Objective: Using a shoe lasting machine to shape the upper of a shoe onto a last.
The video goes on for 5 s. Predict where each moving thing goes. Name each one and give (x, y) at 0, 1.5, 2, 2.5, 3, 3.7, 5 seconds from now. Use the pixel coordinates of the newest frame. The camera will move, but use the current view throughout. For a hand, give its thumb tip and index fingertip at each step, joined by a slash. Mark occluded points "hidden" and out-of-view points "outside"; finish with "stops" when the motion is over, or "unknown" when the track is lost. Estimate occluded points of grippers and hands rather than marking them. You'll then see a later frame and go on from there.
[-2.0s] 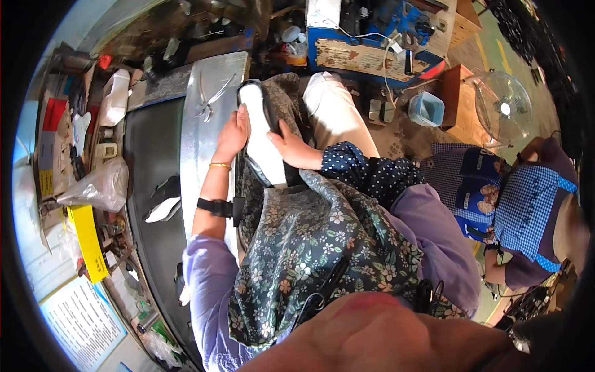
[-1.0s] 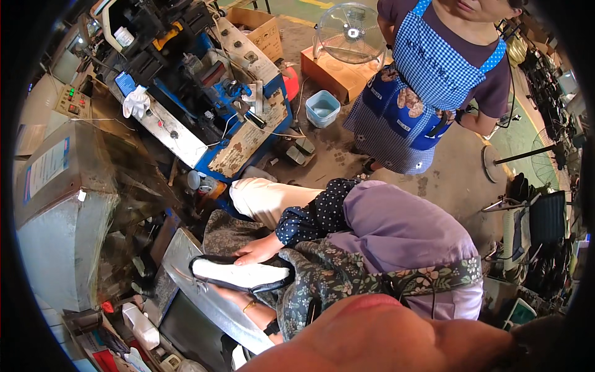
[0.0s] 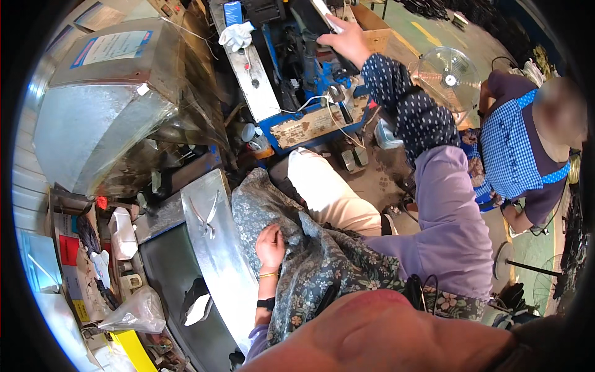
black shoe on a last with white insole: (325, 19) (304, 7) outside (323, 42) stops
black shoe on a last with white insole: (196, 303) (196, 303) (196, 303) (185, 301) (191, 274) (236, 248) (233, 237)
left hand: (278, 233)/(278, 228) (277, 229)/(276, 226) (254, 242)/(253, 239) (191, 278)/(194, 278) (188, 277)/(193, 281) (215, 277)/(202, 251) (244, 214)/(237, 210)
right hand: (321, 40)/(327, 20) (298, 32)/(304, 10) (297, 19)/(310, 0) (316, 186)/(312, 182) (310, 188)/(306, 186) (216, 228)/(201, 201) (265, 212)/(273, 220)

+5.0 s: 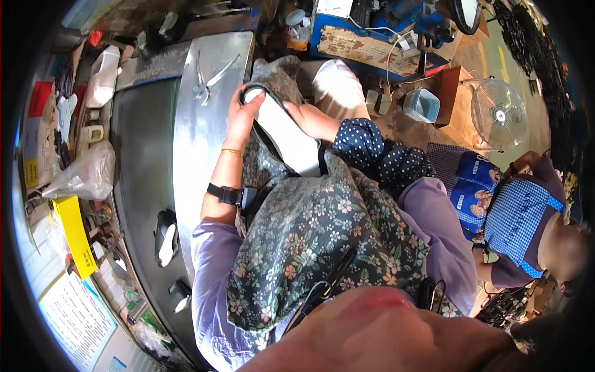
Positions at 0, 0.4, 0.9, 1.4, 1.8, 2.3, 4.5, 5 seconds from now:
black shoe on a last with white insole: (467, 13) (467, 13) (467, 13) (467, 13) (467, 13) outside (195, 20) (195, 20)
black shoe on a last with white insole: (284, 132) (289, 131) (271, 121) (262, 117) (245, 118) (203, 141) (371, 21) outside
left hand: (261, 95)/(253, 87) (265, 89)/(254, 81) (217, 90)/(235, 83) (249, 114)/(241, 105) (254, 136)/(243, 121) (237, 169)/(215, 154) (275, 134)/(274, 105) (268, 134)/(271, 126)
right hand: (286, 105)/(286, 118) (303, 108)/(304, 124) (270, 110)/(271, 101) (266, 110)/(274, 96) (263, 100)/(263, 90) (450, 8)/outside (373, 66)/(370, 18) outside

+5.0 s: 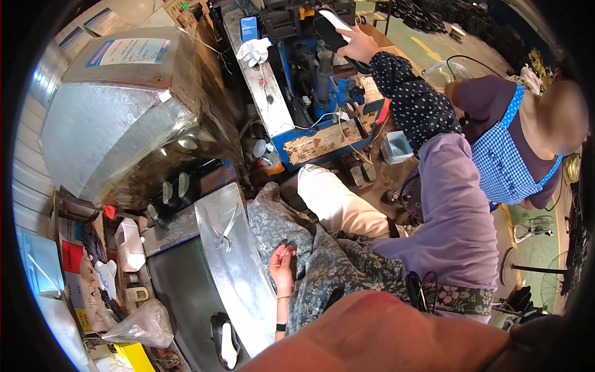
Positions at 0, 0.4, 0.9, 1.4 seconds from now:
black shoe on a last with white insole: (337, 33) (335, 28) (334, 33) (328, 24)
right hand: (340, 53)/(338, 29) (336, 56)/(332, 34) (329, 66)/(329, 43) (323, 52)/(324, 30)

